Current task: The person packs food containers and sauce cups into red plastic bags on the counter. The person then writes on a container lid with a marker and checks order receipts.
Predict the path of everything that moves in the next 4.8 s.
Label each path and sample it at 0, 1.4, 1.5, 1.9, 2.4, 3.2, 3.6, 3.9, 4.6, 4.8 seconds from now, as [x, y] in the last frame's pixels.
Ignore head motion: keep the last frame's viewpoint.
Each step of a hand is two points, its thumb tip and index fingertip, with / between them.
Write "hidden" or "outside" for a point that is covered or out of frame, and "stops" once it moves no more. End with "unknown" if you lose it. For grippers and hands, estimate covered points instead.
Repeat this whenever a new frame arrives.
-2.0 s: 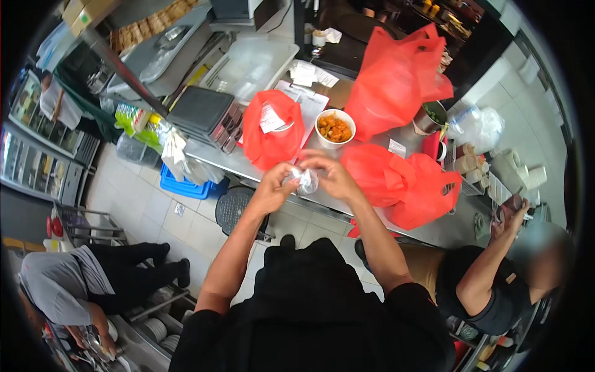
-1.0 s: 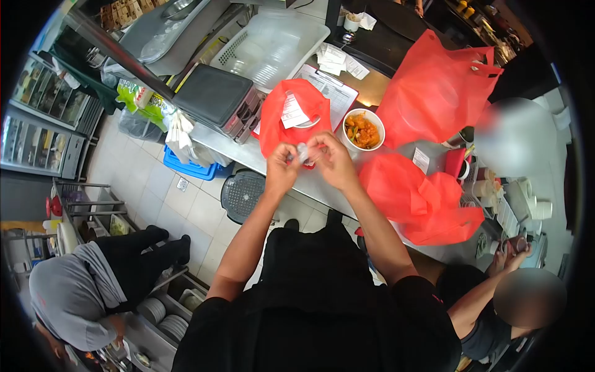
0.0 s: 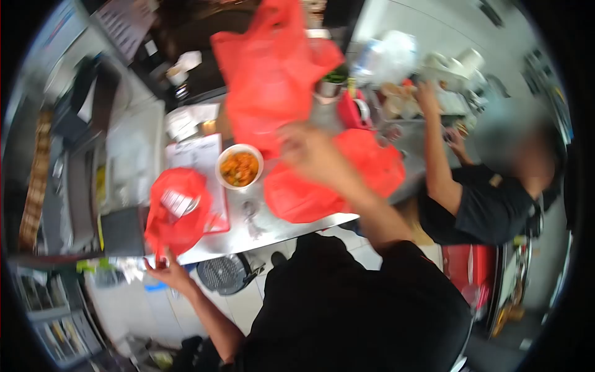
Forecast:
small red plastic bag: [178, 212] [184, 211] [184, 211] [184, 211] [184, 211] [183, 212] [175, 221] [172, 226] [166, 242] [166, 241]
white order receipt: [179, 202] [178, 203] [180, 202] [217, 205] [228, 274] [249, 226] [207, 231] [203, 230] [204, 238] [206, 238]
left hand: [159, 246]/[145, 253] [177, 206]/[176, 201] [181, 207]/[178, 200] [219, 215]/[212, 202] [226, 279]/[223, 265] [205, 216]/[200, 216] [188, 229]/[189, 228] [187, 231]/[188, 229] [190, 229]/[180, 230] [193, 229]/[181, 228]
right hand: [287, 146]/[279, 130] [377, 126]/[381, 135] [373, 136]/[378, 142] [364, 138]/[351, 139] [203, 251]/[203, 259] [247, 216]/[246, 213] [201, 223]/[198, 220] [193, 219]/[193, 214] [186, 229]/[180, 227] [191, 227]/[186, 224]

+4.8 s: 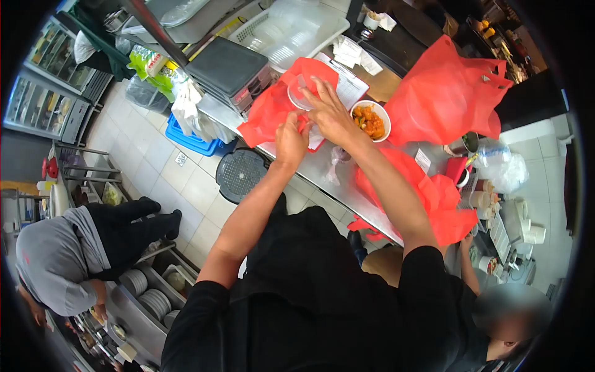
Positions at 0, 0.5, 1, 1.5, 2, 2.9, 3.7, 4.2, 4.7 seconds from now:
small red plastic bag: [284, 104] [288, 101] [280, 88] [307, 81] [392, 24] [424, 14] [431, 20] [437, 22] [441, 23]
white order receipt: [315, 138] [315, 130] [314, 121] [333, 101] [441, 46] [463, 23] [450, 30] [459, 30] [465, 30]
sauce cup in clear plastic pouch: [337, 162] [341, 164] [306, 94] hidden hidden hidden hidden hidden hidden
left hand: [309, 121]/[302, 110] [265, 125]/[235, 120] [260, 95]/[264, 92] [315, 52]/[330, 63] outside outside outside unknown
right hand: [315, 118]/[312, 112] [339, 154]/[346, 144] [301, 87]/[307, 78] [336, 64]/[340, 56] [389, 114]/[392, 100] [343, 179]/[342, 179] [436, 92]/[439, 86] unknown

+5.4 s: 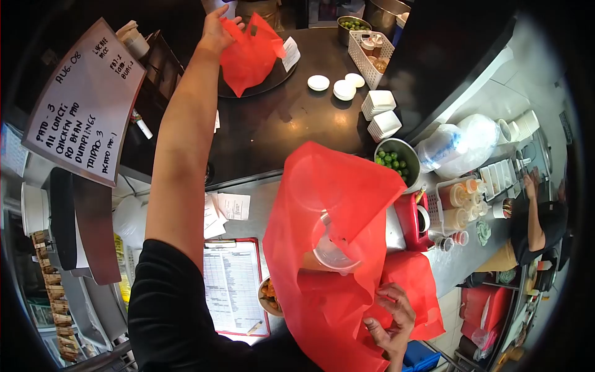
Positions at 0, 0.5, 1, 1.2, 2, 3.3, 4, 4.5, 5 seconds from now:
white order receipt: [290, 53] [290, 57] [288, 57] [289, 66] hidden hidden hidden hidden hidden
medium red plastic bag: [350, 307] [350, 307] [350, 307] [350, 307] [350, 307] [345, 331] [346, 344] [342, 352] outside
large red plastic bag: [330, 242] [331, 244] [329, 245] [335, 242] [322, 226] stops
left hand: [218, 8]/[228, 13] [222, 6]/[231, 17] [221, 10]/[229, 17] outside/[238, 4] outside outside/[351, 370] [313, 368]/[309, 365] outside outside
right hand: [362, 318]/[377, 298] [367, 319]/[383, 301] [369, 317]/[383, 301] [371, 324]/[385, 309] [386, 357]/[415, 350] [361, 359]/[369, 353] [406, 357]/[409, 351] [401, 364]/[406, 359] outside

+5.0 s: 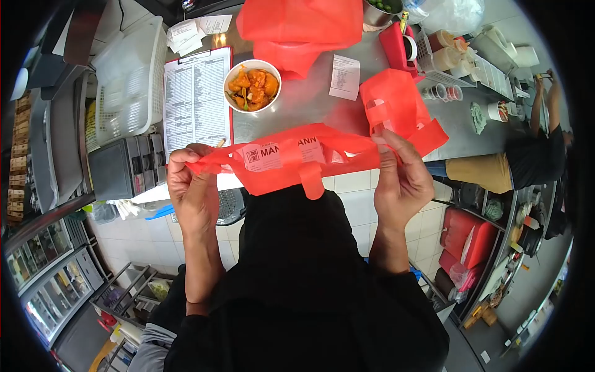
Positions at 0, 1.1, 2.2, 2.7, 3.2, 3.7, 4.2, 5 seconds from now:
white paper bowl of orange food: [252, 86] [252, 86] [231, 109] [384, 122] [488, 135] [491, 108] [496, 103] [364, 221]
medium red plastic bag: [293, 158] [313, 134] [336, 125] stops
left hand: [210, 166]/[197, 157] [275, 141]/[278, 132] [210, 132]/[218, 109] [390, 188]/[325, 118] [499, 171]/[467, 122] [497, 117]/[481, 95] [497, 106]/[487, 92] [366, 261]/[340, 226]
right hand: [388, 144]/[390, 131] [313, 145]/[313, 126] [471, 159]/[469, 151] [488, 77]/[487, 75] [488, 74]/[487, 73] [491, 81]/[489, 79] [523, 106]/[524, 104] [490, 70]/[486, 63]

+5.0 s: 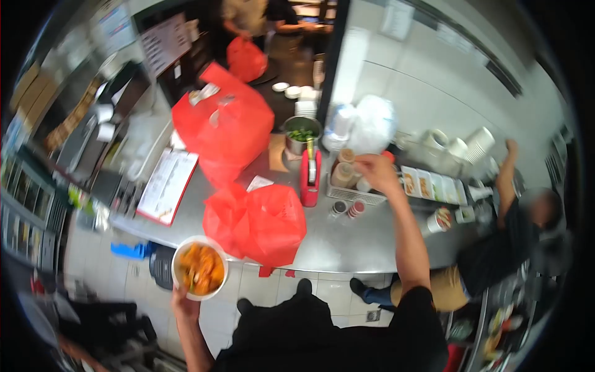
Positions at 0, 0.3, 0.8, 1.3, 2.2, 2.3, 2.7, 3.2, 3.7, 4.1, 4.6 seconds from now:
white paper bowl of orange food: [200, 268] [150, 286] [147, 236] [136, 198] [175, 210] [172, 208] stops
clear round plastic lid: hidden hidden hidden hidden hidden hidden hidden hidden [141, 163] [149, 179] [189, 211]
left hand: [185, 287]/[186, 264] [144, 297]/[146, 283] [142, 245]/[145, 239] [128, 209]/[134, 201] [162, 204]/[171, 200] [158, 197]/[162, 192] [134, 125]/[134, 123] [139, 114]/[137, 115] [136, 170]/[136, 171] [126, 144]/[126, 144] [148, 130]/[147, 126]
right hand: [356, 165]/[357, 161] [251, 151]/[260, 114] [175, 248]/[178, 240] [165, 214]/[163, 209] [195, 207]/[201, 212] [191, 208]/[202, 207] [172, 226]/[182, 217] [176, 219]/[185, 215] [134, 180]/[138, 177] [160, 177]/[161, 174] [203, 203]/[204, 203]

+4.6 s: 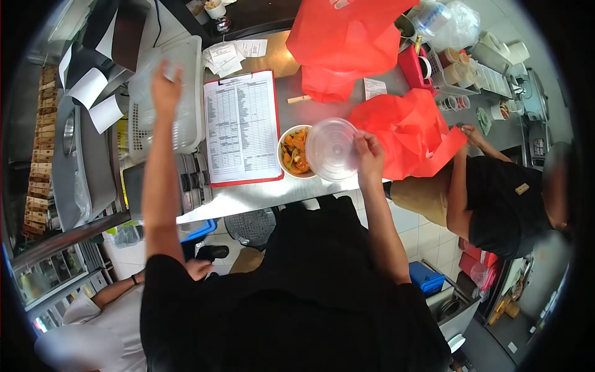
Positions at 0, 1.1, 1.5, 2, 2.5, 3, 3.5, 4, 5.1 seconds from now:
white paper bowl of orange food: [297, 152] [304, 151] [305, 148] [307, 147] [303, 153] [298, 159] [307, 171] [306, 172] [325, 172]
clear round plastic lid: [334, 150] [305, 147] [305, 144] [309, 146] [304, 152] [299, 159] [307, 171] [307, 171] [325, 171]
left hand: [182, 66]/[174, 63] [287, 160]/[282, 154] [284, 132]/[288, 127] [293, 122]/[296, 123] [295, 122]/[300, 125] [276, 141]/[272, 131] [285, 168]/[278, 162] [281, 171]/[275, 164] [346, 127]/[346, 117]
right hand: [357, 132]/[354, 131] [297, 143]/[317, 118] [296, 141]/[315, 118] [299, 140]/[320, 118] [299, 144]/[319, 121] [315, 140]/[325, 124] [331, 148]/[328, 143] [326, 156]/[324, 152] [445, 67]/[445, 76]

